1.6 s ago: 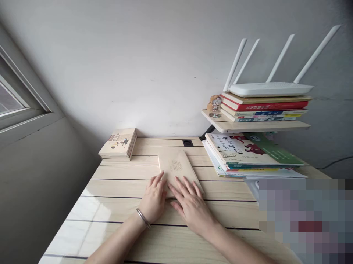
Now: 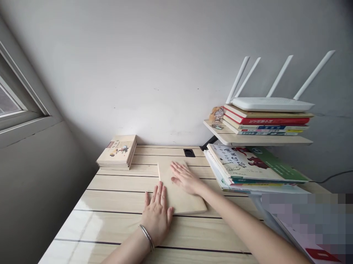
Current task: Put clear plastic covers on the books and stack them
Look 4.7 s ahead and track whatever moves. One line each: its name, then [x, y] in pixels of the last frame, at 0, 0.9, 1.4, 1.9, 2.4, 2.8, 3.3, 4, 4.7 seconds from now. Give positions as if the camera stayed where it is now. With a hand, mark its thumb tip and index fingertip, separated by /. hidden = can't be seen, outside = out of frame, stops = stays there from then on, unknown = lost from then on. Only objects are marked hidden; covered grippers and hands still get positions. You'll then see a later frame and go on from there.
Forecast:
beige illustrated book: [180, 186] [180, 185] [175, 179] [175, 191] [180, 189] [179, 188] [179, 188] [179, 190] [175, 177]
left hand: [169, 207]/[165, 187] [169, 205]/[165, 187] [172, 175]/[173, 177] [162, 180]/[165, 180] [166, 184]/[160, 171] [189, 211]/[184, 189] [180, 220]/[177, 195] [167, 222]/[167, 194] [158, 204]/[162, 187]
right hand: [171, 178]/[168, 166] [188, 184]/[193, 185] [178, 181]/[177, 170] [184, 176]/[187, 166] unknown

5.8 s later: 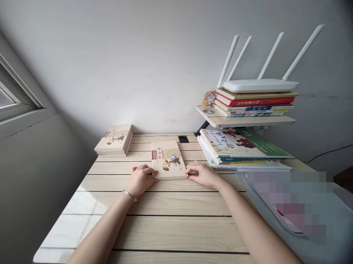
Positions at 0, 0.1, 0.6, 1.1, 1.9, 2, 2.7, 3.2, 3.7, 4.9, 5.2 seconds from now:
left hand: [156, 179]/[156, 174] [156, 180]/[156, 174] [143, 167]/[142, 162] [150, 173]/[152, 169] [135, 164]/[141, 159] [135, 165]/[141, 158] [148, 167]/[153, 163] [148, 165]/[149, 167] [147, 165]/[147, 169] [148, 166]/[148, 167] [144, 163]/[147, 160]
right hand: [189, 177]/[185, 175] [190, 177]/[185, 175] [186, 161]/[181, 158] [180, 144]/[178, 144] [193, 160]/[190, 160] [194, 160]/[190, 159] [175, 164]/[171, 164] [173, 166]/[174, 167] [189, 165]/[187, 166] [193, 166]/[187, 165] [192, 174]/[184, 172]

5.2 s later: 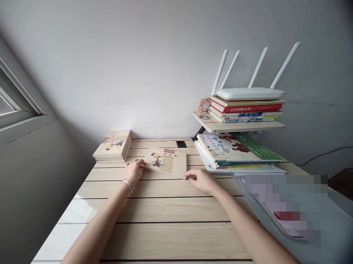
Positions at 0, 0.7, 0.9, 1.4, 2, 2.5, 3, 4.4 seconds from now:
left hand: [144, 168]/[146, 165] [155, 162]/[153, 161] [154, 158]/[154, 156] [158, 174]/[158, 171] [156, 172]/[158, 171] [152, 169]/[153, 170] [156, 172]/[149, 168] [152, 174]/[152, 167]
right hand: [191, 179]/[183, 177] [183, 165]/[180, 163] [184, 169]/[180, 167] [164, 175]/[165, 172] [184, 174]/[183, 174] [181, 176]/[178, 176] [176, 148]/[175, 146] [189, 171]/[187, 167]

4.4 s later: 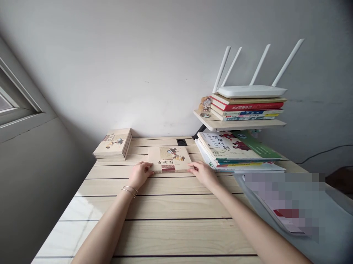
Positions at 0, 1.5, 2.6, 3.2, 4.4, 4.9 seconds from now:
beige illustrated book: [169, 158] [169, 163] [167, 163] [122, 139] [111, 140] [111, 140]
left hand: [153, 172]/[152, 166] [159, 162]/[155, 162] [159, 169]/[156, 168] [111, 144]/[111, 144] [96, 155]/[99, 156] [96, 155]/[99, 155]
right hand: [189, 169]/[187, 165] [182, 170]/[179, 166] [176, 166]/[180, 171] [131, 141]/[132, 147] [121, 147]/[122, 142] [122, 155]/[119, 146]

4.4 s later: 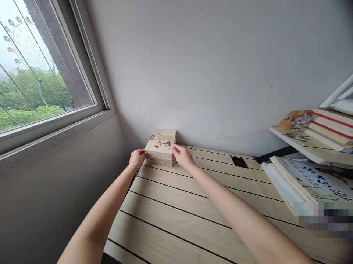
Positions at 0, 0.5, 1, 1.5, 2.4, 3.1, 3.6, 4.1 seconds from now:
left hand: [146, 153]/[147, 154] [146, 153]/[147, 153] [145, 159]/[153, 149] [165, 162]/[168, 152] [149, 146]/[149, 152] [203, 191]/[200, 180] [217, 203]/[210, 185] [218, 203]/[211, 186]
right hand: [172, 150]/[171, 145] [171, 159]/[168, 148] [173, 161]/[169, 150] [183, 170]/[176, 158] [172, 151]/[166, 152] [211, 219]/[205, 217] outside/[326, 255] outside

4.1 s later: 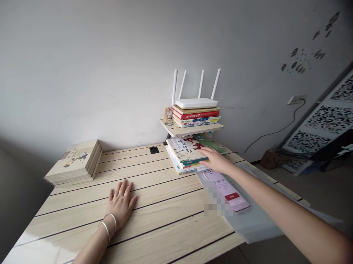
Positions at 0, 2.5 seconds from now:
smartphone: [226, 190] [248, 174]
clear plastic cover sheets: [256, 209] [234, 209]
left hand: [135, 196]/[131, 184] [210, 238]/[208, 227]
right hand: [202, 160]/[197, 151] [238, 165]/[249, 160]

